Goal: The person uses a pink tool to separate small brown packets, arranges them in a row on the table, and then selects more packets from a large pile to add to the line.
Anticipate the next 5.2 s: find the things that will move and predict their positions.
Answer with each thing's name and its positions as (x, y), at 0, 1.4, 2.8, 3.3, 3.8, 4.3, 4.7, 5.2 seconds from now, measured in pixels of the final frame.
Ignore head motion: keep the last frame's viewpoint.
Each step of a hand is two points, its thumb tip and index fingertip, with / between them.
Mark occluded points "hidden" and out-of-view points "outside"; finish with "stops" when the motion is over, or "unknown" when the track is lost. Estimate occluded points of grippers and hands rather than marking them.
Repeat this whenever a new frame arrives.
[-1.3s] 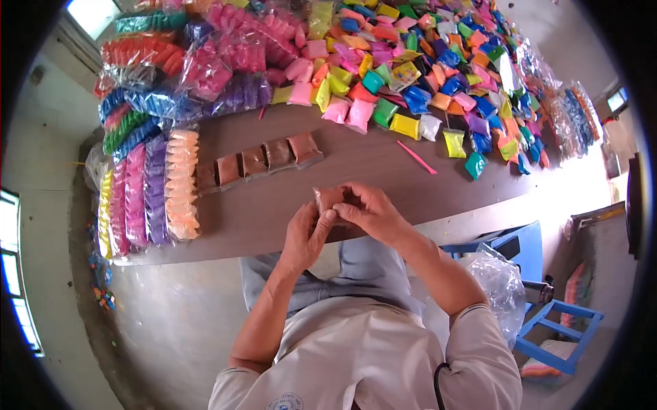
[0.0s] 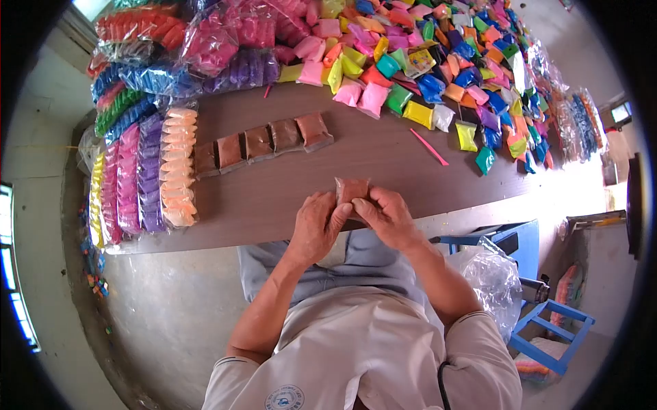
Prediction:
brown clay packet: (352, 192) (304, 126) (339, 134) stops
left hand: (352, 206)/(339, 212) (353, 210)/(345, 217) (326, 192)/(314, 200) (323, 180)/(316, 188) (327, 177)/(319, 185) (330, 171)/(325, 178) stops
right hand: (353, 202)/(356, 212) (313, 141)/(304, 113) (362, 92)/(362, 78) (466, 25)/(465, 23) outside (453, 0)/(454, 4) (429, 3)/outside outside

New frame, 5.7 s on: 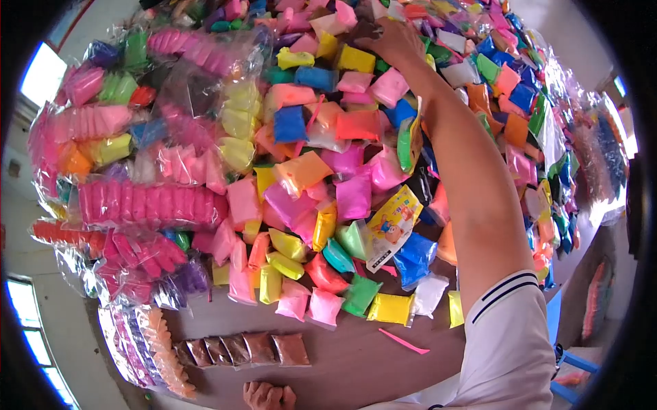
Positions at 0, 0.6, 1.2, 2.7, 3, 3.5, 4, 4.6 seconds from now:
brown clay packet: hidden hidden hidden (531, 183) (450, 309) (342, 389) stops
dark brown clay packet: hidden hidden hidden (543, 191) (477, 302) (364, 365) (405, 354) (403, 358)
brown clay packet: hidden hidden hidden hidden hidden (380, 375) (416, 359) (418, 360)
left hand: (285, 385)/(281, 394) (285, 389)/(281, 396) (286, 388)/(280, 397) (287, 389)/(280, 398) (283, 392)/(276, 400) stops
right hand: (358, 42)/(377, 17) (469, 26)/(460, 23) (440, 27)/(435, 28) (549, 169)/(537, 147) (487, 288)/(482, 266) (369, 371)/(368, 349) (417, 351)/(426, 336) (422, 353)/(428, 339)

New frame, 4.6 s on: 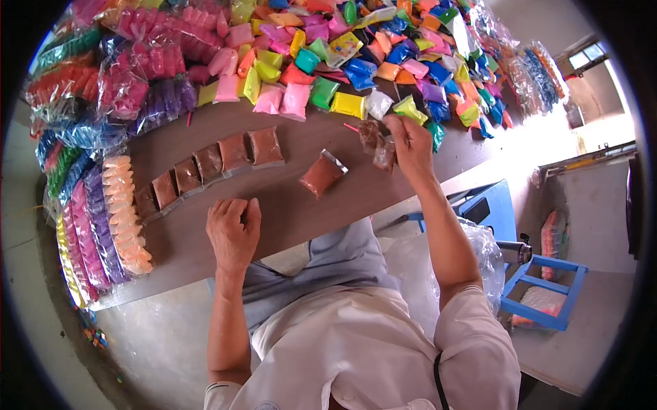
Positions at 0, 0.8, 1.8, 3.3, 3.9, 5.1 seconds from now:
brown clay packet: (322, 174) (312, 177) (255, 196) (298, 141) (283, 133) (282, 133)
left hand: (255, 201)/(248, 212) (254, 201)/(247, 212) (252, 206)/(249, 210) (253, 205)/(243, 225) stops
right hand: (385, 123)/(387, 121) (325, 187)/(316, 158) (257, 203)/(256, 197) (301, 142)/(307, 124) (258, 157)/(251, 135) (374, 138)/(382, 123)

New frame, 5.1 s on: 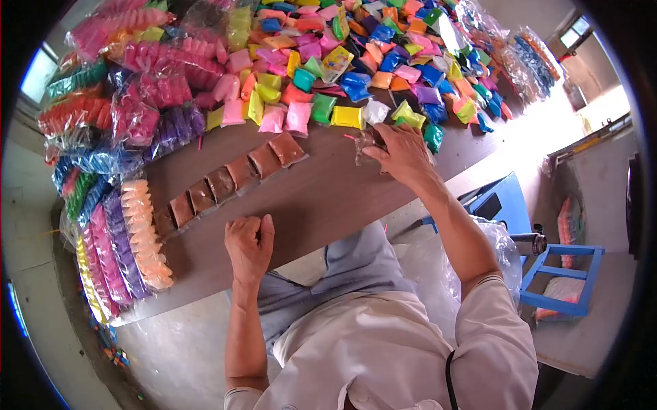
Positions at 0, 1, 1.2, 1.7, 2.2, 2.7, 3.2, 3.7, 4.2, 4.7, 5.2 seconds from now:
dark brown clay packet: (365, 147) (282, 205) (271, 213) (267, 216) (268, 216) (284, 205) (316, 137) (315, 139) (314, 142) (320, 144) (320, 144)
pink clay packet: (298, 117) (298, 117) (298, 117) (298, 117) (298, 117) (298, 117) (298, 117) (298, 117) (298, 117) (296, 116) (306, 79)
right hand: (373, 146)/(379, 130) (277, 211)/(277, 195) (265, 217)/(263, 205) (260, 210)/(257, 209) (267, 218)/(268, 225) (291, 208)/(299, 207) (319, 137)/(329, 128) (318, 148)/(320, 136) (325, 150)/(320, 146) (299, 126)/(306, 110) (308, 84)/(308, 66)

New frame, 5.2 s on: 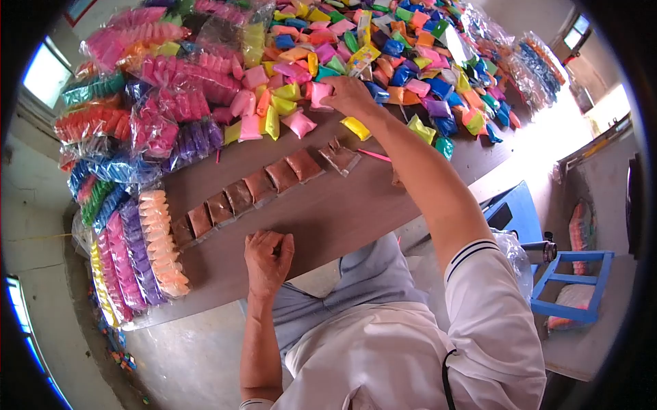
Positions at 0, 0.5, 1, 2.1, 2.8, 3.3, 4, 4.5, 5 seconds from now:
brown clay packet: (403, 174) (405, 176) (388, 169) (286, 221) (285, 225) (284, 227) (284, 232) stops
right hand: (322, 100)/(321, 83) (405, 174)/(425, 178) (383, 177)/(394, 163) (283, 227)/(284, 230) (283, 225)/(279, 218) (295, 234)/(296, 229) (296, 240)/(282, 222) (288, 231)/(287, 230) (284, 234)/(292, 234)

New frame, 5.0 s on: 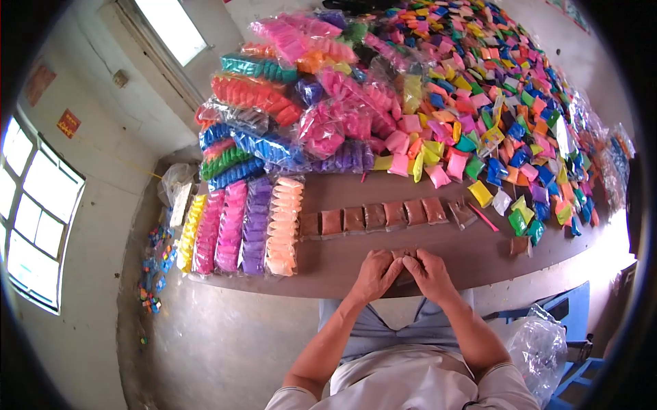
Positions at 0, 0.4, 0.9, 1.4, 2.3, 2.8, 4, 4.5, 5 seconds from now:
brown clay packet: (403, 260) (410, 261) (481, 217) (466, 222) (496, 183) (473, 212) (480, 209) stops
brown clay packet: (520, 246) (520, 246) (520, 246) (520, 246) (520, 246) (520, 246) (517, 246) (433, 265) (409, 270)
yellow clay packet: (480, 194) (480, 194) (480, 194) (480, 194) (488, 174) (496, 179) stops
left hand: (401, 260)/(394, 266) (401, 264)/(397, 271) (405, 265)/(395, 273) (407, 265)/(399, 271) (407, 264)/(399, 269) (407, 264)/(398, 270) (408, 264)/(400, 270) (418, 270)/(401, 273) (405, 261)/(404, 261)
right hand: (409, 256)/(414, 259) (410, 267)/(404, 260) (479, 216)/(482, 224) (468, 220)/(472, 224) (498, 181)/(497, 190) (478, 207)/(482, 199) (520, 243)/(535, 235) (440, 264)/(443, 262) (407, 265)/(406, 264)

